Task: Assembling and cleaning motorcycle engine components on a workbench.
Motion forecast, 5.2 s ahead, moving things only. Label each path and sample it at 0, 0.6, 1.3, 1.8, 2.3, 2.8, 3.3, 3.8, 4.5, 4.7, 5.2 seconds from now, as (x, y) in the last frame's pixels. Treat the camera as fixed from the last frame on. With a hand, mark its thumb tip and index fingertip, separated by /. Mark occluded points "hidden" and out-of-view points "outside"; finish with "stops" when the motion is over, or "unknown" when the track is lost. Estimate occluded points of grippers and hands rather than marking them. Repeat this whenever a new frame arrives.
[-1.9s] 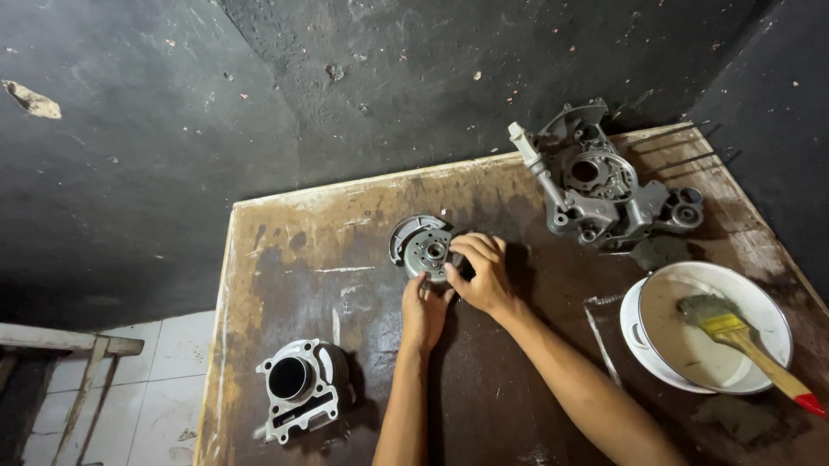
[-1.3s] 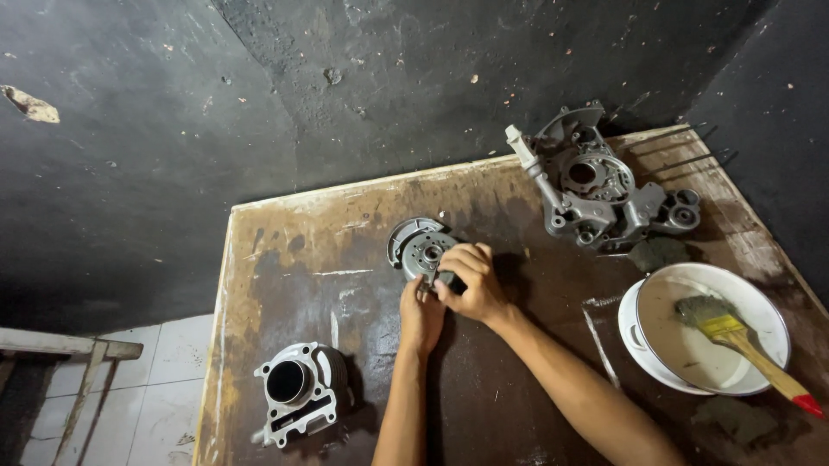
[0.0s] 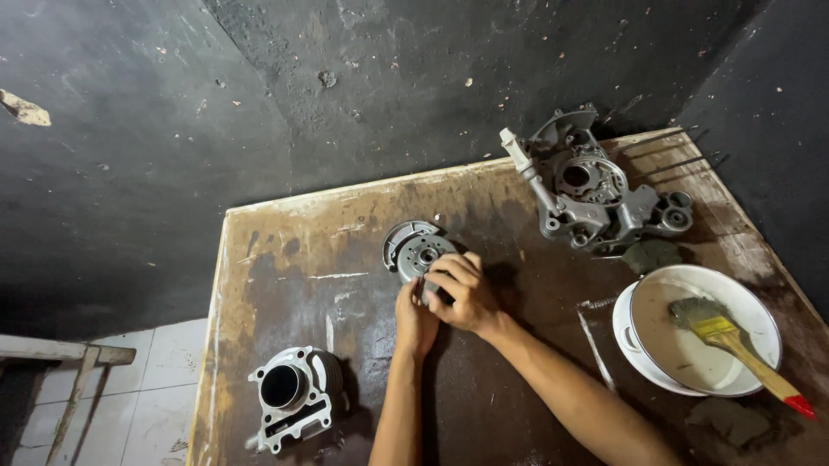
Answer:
small dark piece of sandpaper: (439, 291) (443, 281) (455, 268) (449, 278) (450, 278) (452, 273) (452, 273) (445, 283) (443, 290) (451, 275) (444, 284)
right hand: (425, 291)/(428, 279) (436, 276)/(437, 268) (448, 261)/(447, 259) (439, 273)/(439, 265) (438, 271)/(440, 267) (442, 266)/(444, 264) (443, 268)/(445, 266) (439, 276)/(440, 275) (433, 288)/(433, 276) (441, 269)/(440, 263) (432, 280)/(435, 274)

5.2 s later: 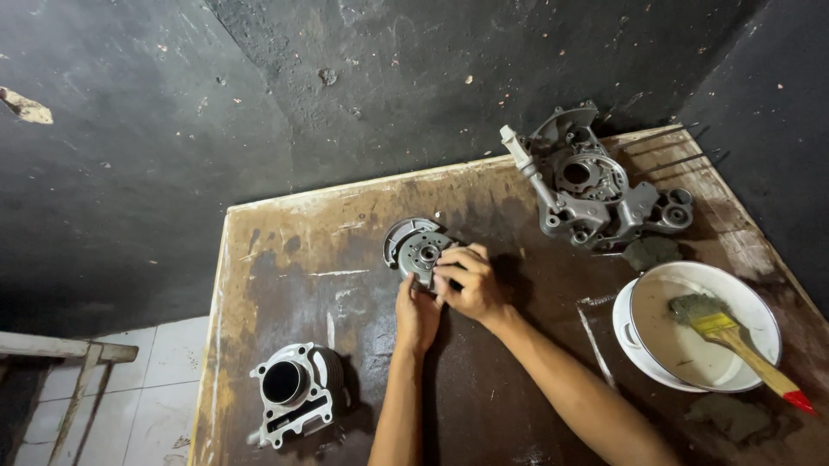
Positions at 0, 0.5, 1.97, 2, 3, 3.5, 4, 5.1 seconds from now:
right hand: (435, 276)/(437, 271) (443, 267)/(444, 264) (437, 277)/(437, 272) (436, 278)/(436, 272) (434, 284)/(440, 269) (436, 275)/(444, 257) (431, 289)/(440, 265) (431, 287)/(444, 250)

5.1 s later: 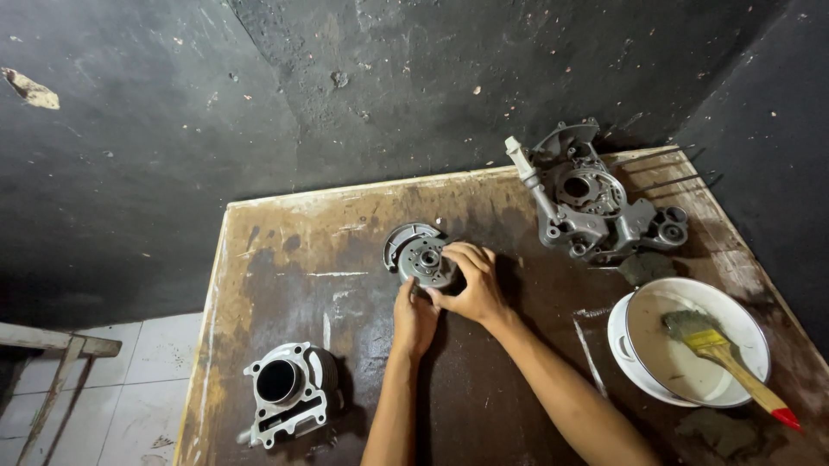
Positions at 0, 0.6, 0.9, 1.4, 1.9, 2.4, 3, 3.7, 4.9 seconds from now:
right hand: (430, 290)/(444, 255) (439, 284)/(446, 267) (446, 273)/(447, 266) (437, 299)/(442, 270) (446, 294)/(439, 269) (438, 296)/(443, 274) (440, 287)/(448, 261) (436, 285)/(444, 267) (439, 273)/(451, 254)

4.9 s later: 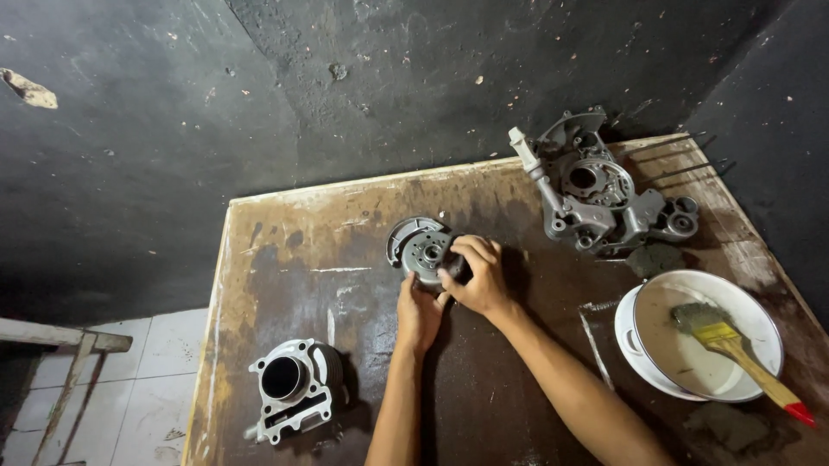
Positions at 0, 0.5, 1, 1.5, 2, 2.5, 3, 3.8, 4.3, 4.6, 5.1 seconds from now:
small dark piece of sandpaper: (453, 264) (449, 276) (450, 268) (447, 269) (458, 266) (445, 281) (457, 264) (449, 281) (455, 267) (454, 264) (446, 280)
right hand: (441, 271)/(453, 251) (434, 290)/(446, 259) (438, 275)/(449, 257) (433, 290)/(442, 254) (450, 264)/(453, 255) (433, 285)/(441, 271) (452, 259)/(451, 253) (441, 276)/(443, 269) (449, 264)/(449, 254) (447, 262)/(448, 251) (439, 280)/(440, 269)

